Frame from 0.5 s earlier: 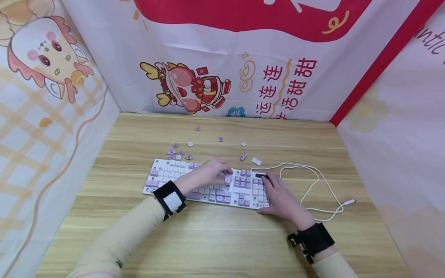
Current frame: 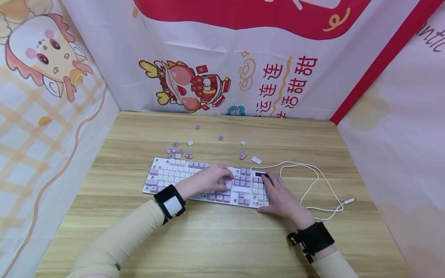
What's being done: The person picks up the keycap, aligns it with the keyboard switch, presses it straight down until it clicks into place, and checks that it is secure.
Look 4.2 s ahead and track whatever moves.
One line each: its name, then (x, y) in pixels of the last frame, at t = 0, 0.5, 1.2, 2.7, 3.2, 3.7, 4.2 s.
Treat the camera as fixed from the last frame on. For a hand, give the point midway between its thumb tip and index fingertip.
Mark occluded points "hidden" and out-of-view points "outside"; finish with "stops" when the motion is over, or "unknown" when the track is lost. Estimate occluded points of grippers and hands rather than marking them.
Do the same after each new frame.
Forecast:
left hand: (228, 184) (227, 185) (227, 185) (225, 175) (225, 176) (226, 175) (216, 161)

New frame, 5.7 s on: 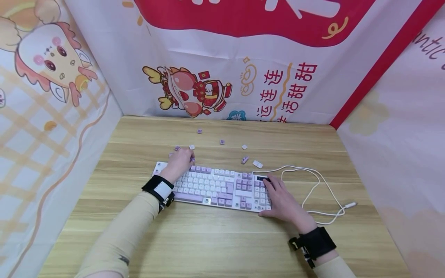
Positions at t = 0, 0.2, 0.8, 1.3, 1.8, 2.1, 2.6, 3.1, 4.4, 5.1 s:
small purple keycap: (192, 159) (193, 159) (193, 158) (197, 155) (200, 156) (200, 158) (201, 160) (207, 169) (207, 197) (207, 198)
left hand: (191, 161) (192, 160) (193, 159) (198, 156) (200, 157) (200, 159) (202, 161) (205, 170) (206, 198) (207, 200)

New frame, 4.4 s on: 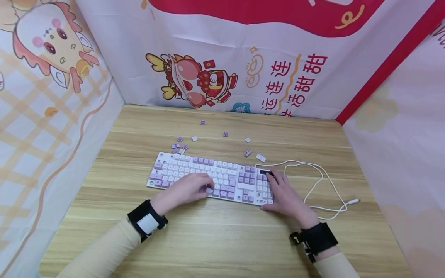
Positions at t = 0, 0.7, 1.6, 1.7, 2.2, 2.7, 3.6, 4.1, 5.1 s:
left hand: (208, 191) (209, 193) (209, 190) (208, 190) (206, 187) (205, 185) (202, 169) (188, 147) (190, 142)

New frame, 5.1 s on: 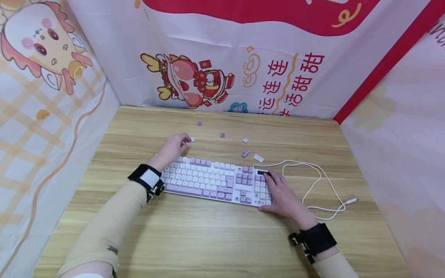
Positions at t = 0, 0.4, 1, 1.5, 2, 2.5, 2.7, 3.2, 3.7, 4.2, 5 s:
small purple keycap: (186, 144) (188, 145) (191, 148) (210, 160) (228, 180) (236, 194) (237, 196) stops
left hand: (187, 143) (188, 145) (191, 149) (211, 161) (228, 181) (235, 196) stops

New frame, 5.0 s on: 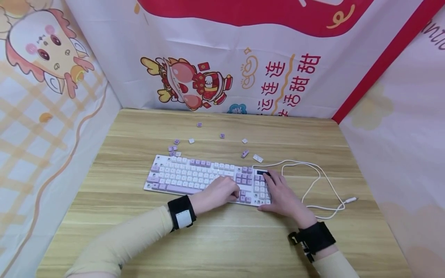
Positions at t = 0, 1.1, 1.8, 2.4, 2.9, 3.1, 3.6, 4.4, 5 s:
wide purple keycap: (172, 148) (172, 148) hidden hidden hidden (178, 144) (188, 146) (187, 149) (182, 151)
left hand: (236, 198) (219, 178) (174, 146) (174, 147) (175, 145) (179, 143) (187, 146) (188, 149) (186, 151)

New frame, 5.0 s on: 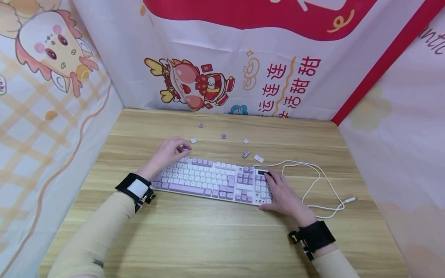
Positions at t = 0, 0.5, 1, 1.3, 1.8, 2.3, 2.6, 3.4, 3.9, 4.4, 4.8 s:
wide purple keycap: (185, 150) (182, 148) (180, 150) (176, 150) (162, 158) (157, 170) stops
left hand: (188, 151) (184, 150) (180, 150) (176, 149) (162, 160) (156, 170) (155, 172) (154, 171) stops

